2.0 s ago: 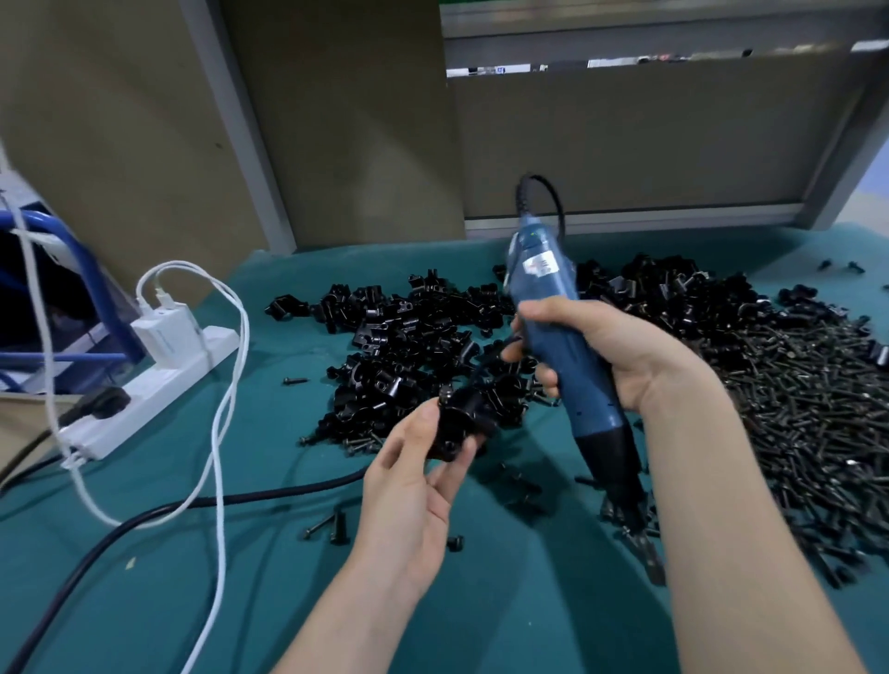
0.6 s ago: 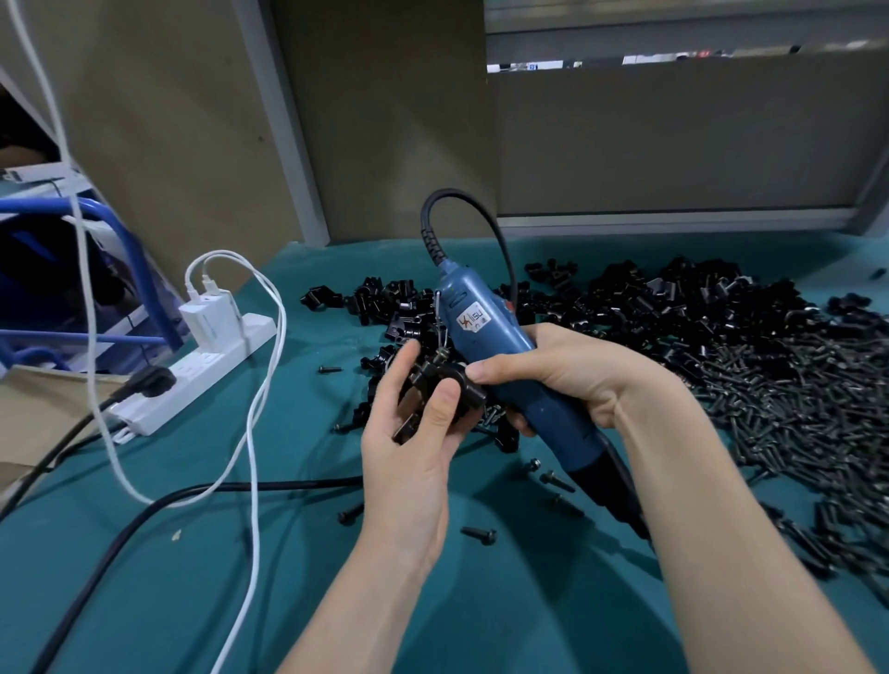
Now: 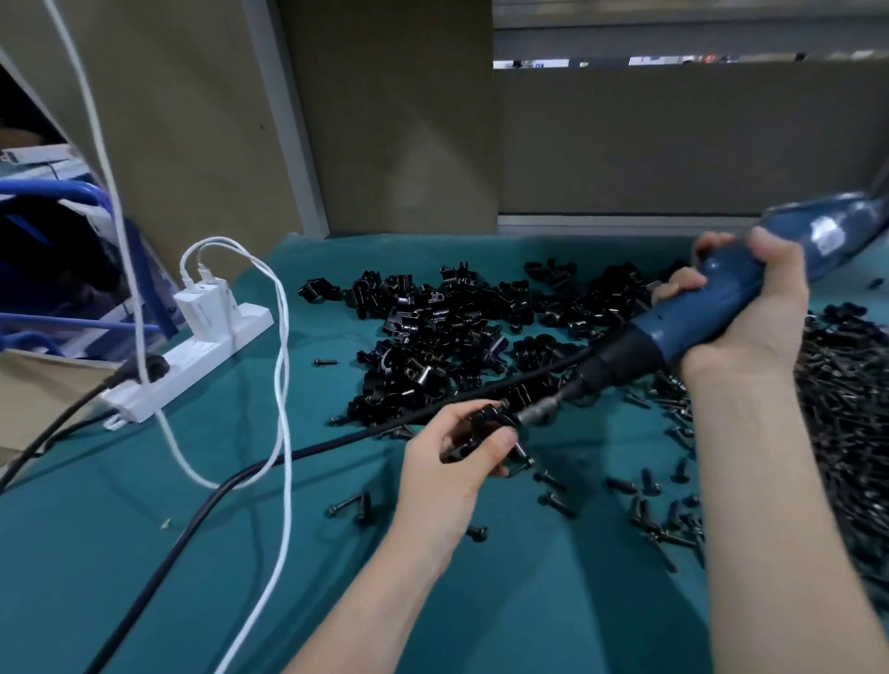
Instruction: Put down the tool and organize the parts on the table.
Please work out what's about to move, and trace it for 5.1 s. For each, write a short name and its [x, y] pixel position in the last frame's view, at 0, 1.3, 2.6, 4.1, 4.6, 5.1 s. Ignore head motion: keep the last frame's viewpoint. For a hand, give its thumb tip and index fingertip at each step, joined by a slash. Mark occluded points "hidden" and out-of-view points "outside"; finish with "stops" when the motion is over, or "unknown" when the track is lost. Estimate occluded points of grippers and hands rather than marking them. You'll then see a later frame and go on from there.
blue electric screwdriver: [708, 303] [687, 322] [676, 329] [720, 328] [618, 404] [606, 398]
black clamp assembly with bolts: [481, 434] [492, 438] [493, 442] [444, 423] [453, 426] [451, 428]
left hand: [512, 432]/[506, 406] [516, 435]/[512, 401] [501, 433]/[502, 396] [444, 387]/[472, 414] [451, 393]/[500, 413] [411, 374]/[481, 408]
right hand: [737, 230]/[724, 247] [712, 265]/[708, 278] [701, 268]/[696, 282] [769, 267]/[728, 268] [599, 314]/[595, 351] [528, 282]/[554, 295]

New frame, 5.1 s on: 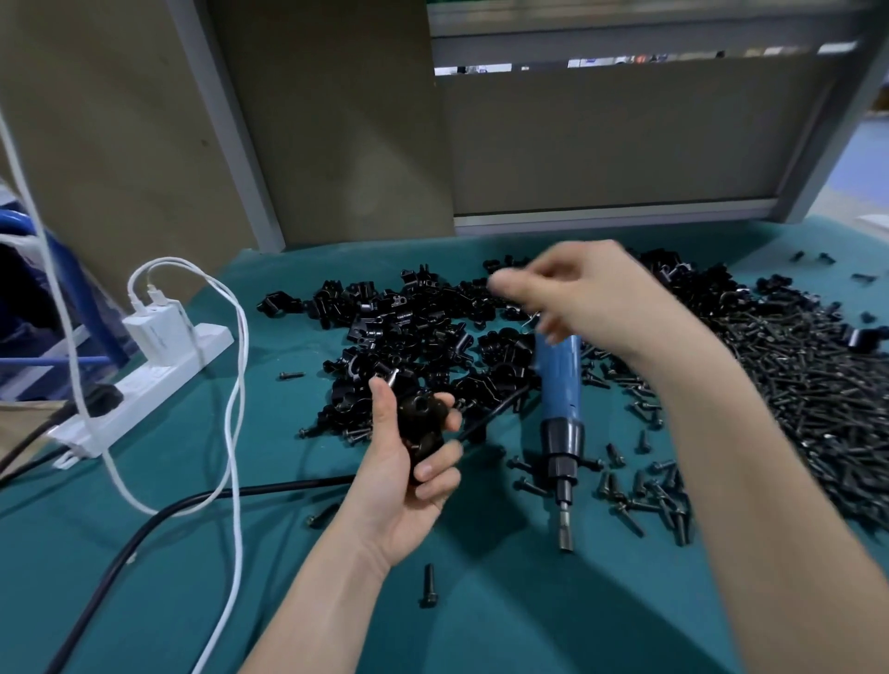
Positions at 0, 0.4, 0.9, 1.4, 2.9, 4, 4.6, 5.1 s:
blue electric screwdriver: [560, 389] [560, 389] [560, 389] [560, 389] [560, 389] [560, 389] [560, 389] [629, 294]
black clamp assembly with bolts: [421, 424] [444, 429] [462, 433] [466, 434] [448, 460] [469, 464] [468, 456] [442, 452]
small metal bolt: hidden hidden hidden hidden [743, 353] [476, 437] [475, 430] [446, 421]
left hand: [376, 375]/[449, 402] [408, 387]/[491, 428] [434, 404]/[498, 444] [453, 408]/[459, 441] [440, 406]/[468, 441] [452, 391]/[502, 445] [450, 392]/[491, 446] [421, 393]/[460, 416]
right hand: [480, 274]/[509, 286] [416, 425]/[451, 416] [440, 442]/[467, 422] [448, 445]/[480, 430] [739, 360]/[741, 350] [481, 436]/[472, 430] [559, 334]/[586, 351] [634, 234]/[592, 254]

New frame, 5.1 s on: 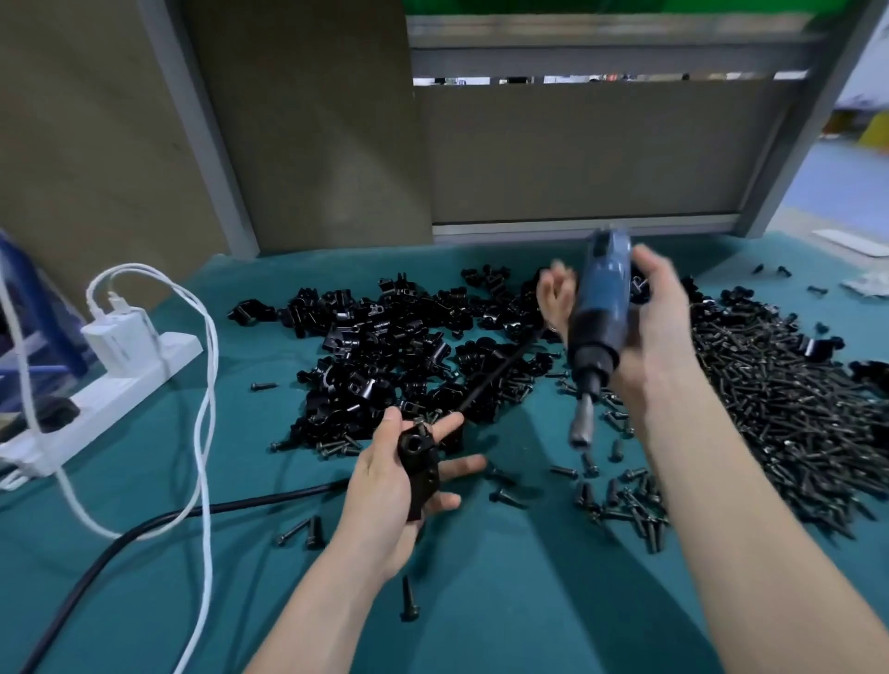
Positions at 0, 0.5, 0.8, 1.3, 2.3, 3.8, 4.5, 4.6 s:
blue electric screwdriver: [600, 308] [575, 271] [572, 261] [590, 226] [543, 245] [543, 253] [558, 249] [564, 244]
small metal bolt: [422, 434] [413, 432] [435, 444] [442, 450] hidden hidden hidden hidden
left hand: [396, 405]/[436, 428] [394, 407]/[438, 403] [413, 415]/[442, 453] [425, 423]/[441, 453] [406, 429]/[431, 454] [402, 420]/[420, 457] [394, 418]/[411, 457] [396, 418]/[411, 458]
right hand: [605, 249]/[566, 267] [585, 186]/[524, 197] [582, 177]/[540, 199] [589, 146]/[560, 168] [528, 168]/[509, 177] [527, 183]/[506, 196] [556, 179]/[530, 191] [559, 176]/[533, 188]

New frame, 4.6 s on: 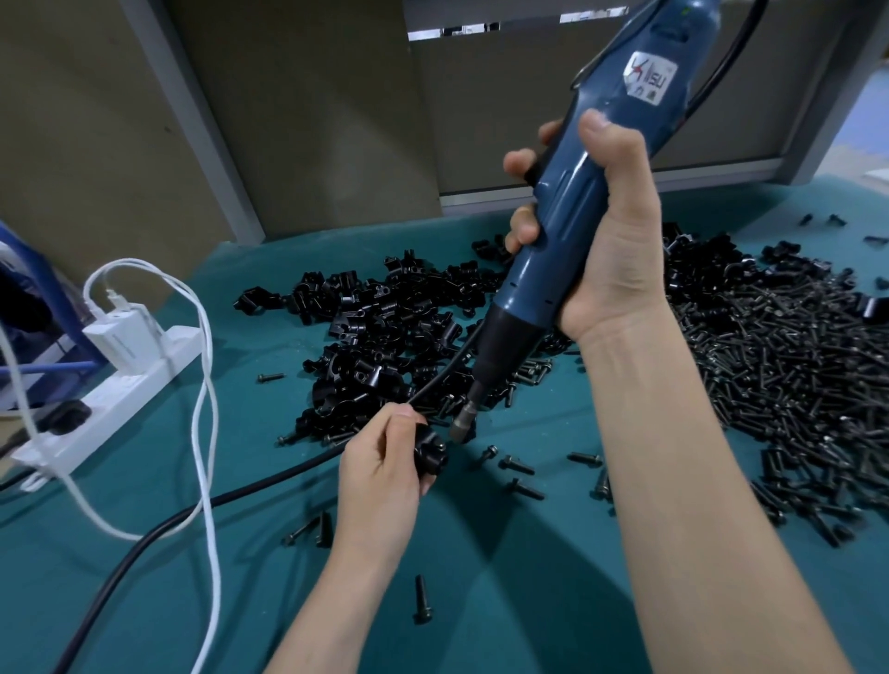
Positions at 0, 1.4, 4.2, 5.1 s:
blue electric screwdriver: [572, 208] [592, 275] [606, 386] [606, 386]
black clamp assembly with bolts: [428, 450] [393, 450] hidden hidden
black clamp half: hidden hidden [878, 305] [653, 242]
left hand: [402, 410]/[419, 453] [382, 395]/[413, 416] [373, 411]/[457, 382] [382, 395]/[406, 378]
right hand: [568, 124]/[539, 143] [601, 171]/[564, 213] outside/[884, 282] [665, 220]/[645, 231]

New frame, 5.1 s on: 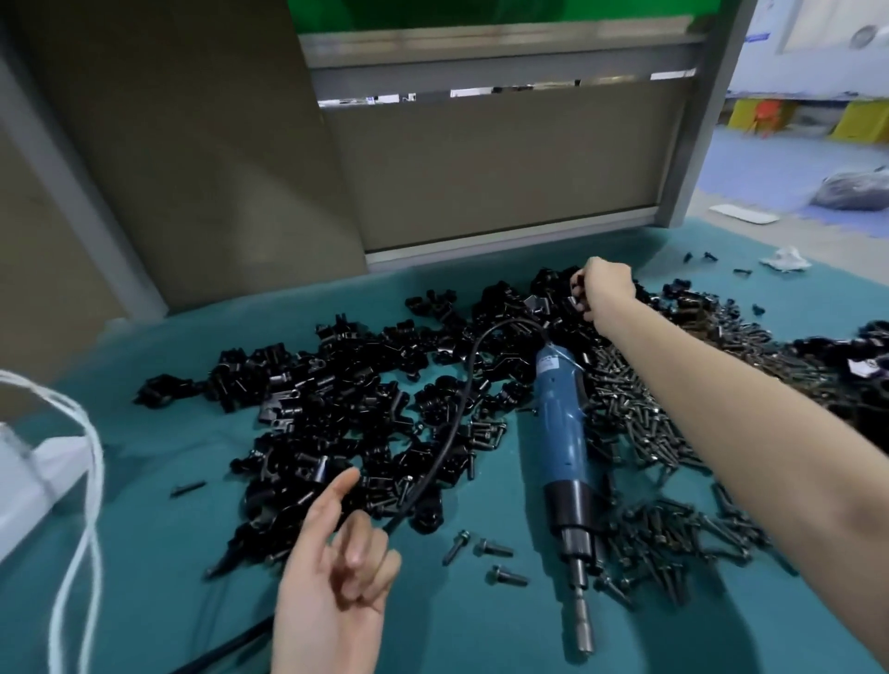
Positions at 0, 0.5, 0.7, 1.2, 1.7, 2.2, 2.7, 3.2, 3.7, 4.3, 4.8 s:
black clamp half: [578, 290] hidden hidden hidden hidden hidden hidden hidden [609, 623] [650, 449] [570, 526]
black clamp half: hidden hidden hidden hidden hidden hidden hidden [637, 324] [516, 515] [495, 539] [536, 593]
left hand: [334, 497]/[360, 470] [343, 503]/[367, 472] [347, 502]/[369, 473] [346, 503]/[365, 470] [343, 497]/[367, 473] [344, 497]/[366, 473] [343, 497]/[366, 470] [359, 503]/[385, 477] [519, 556]/[495, 483] [498, 551]/[478, 509] [533, 568]/[557, 565]
right hand: [586, 271]/[570, 281] [536, 249]/[543, 261] [562, 262]/[567, 278] [566, 280]/[567, 287] [597, 266]/[601, 286] [626, 255]/[629, 275] [587, 364]/[594, 365] [612, 325]/[630, 317] [506, 514]/[533, 509] [643, 398]/[616, 427] [548, 543]/[548, 512]

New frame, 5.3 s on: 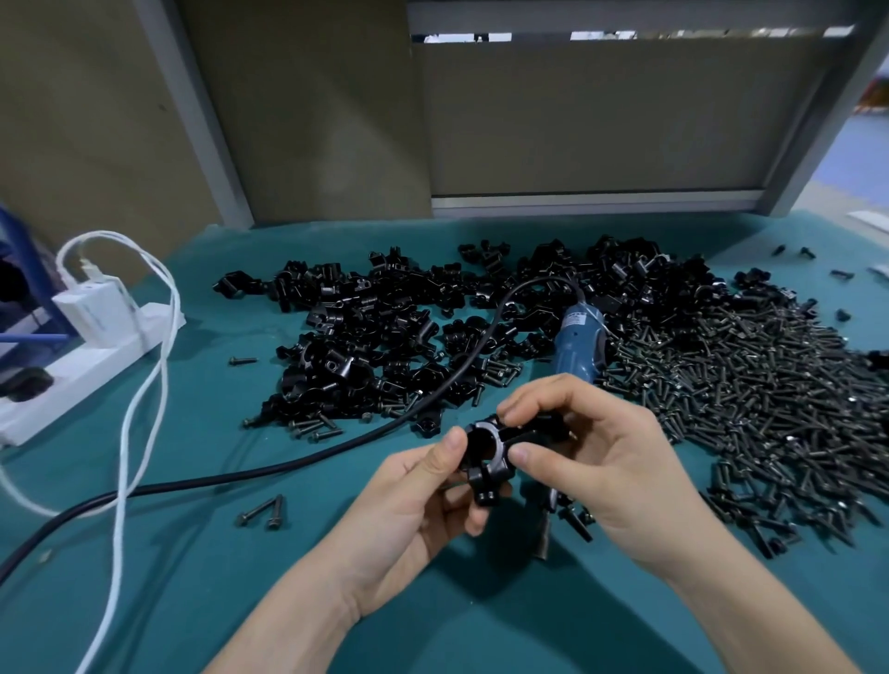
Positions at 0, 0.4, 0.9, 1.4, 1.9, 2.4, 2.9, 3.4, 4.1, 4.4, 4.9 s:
black clamp half: [525, 434] [527, 442] [529, 449] [527, 461] [529, 494] [530, 472] [493, 436] [494, 425] [484, 405] [480, 412] [476, 421]
black clamp half: [485, 472] [486, 480] [483, 481] [481, 489] [485, 510] [491, 461] [451, 440] [462, 428] [476, 437] [465, 441] [457, 447]
left hand: [468, 431]/[517, 460] [473, 437]/[518, 465] [478, 430]/[517, 470] [478, 452]/[513, 485] [502, 474]/[517, 512] [481, 442]/[521, 448] [479, 453]/[483, 401] [499, 475]/[467, 403] [484, 453]/[469, 397] [486, 453]/[481, 406] [489, 445]/[487, 406]
right hand: [507, 454]/[506, 421] [505, 456]/[490, 421] [503, 461]/[493, 433] [496, 475]/[488, 441] [496, 511]/[463, 439] [484, 485]/[488, 422] [472, 465]/[479, 413] [482, 451]/[484, 411] [492, 446]/[502, 411] [485, 461]/[492, 425] [479, 474]/[487, 439]

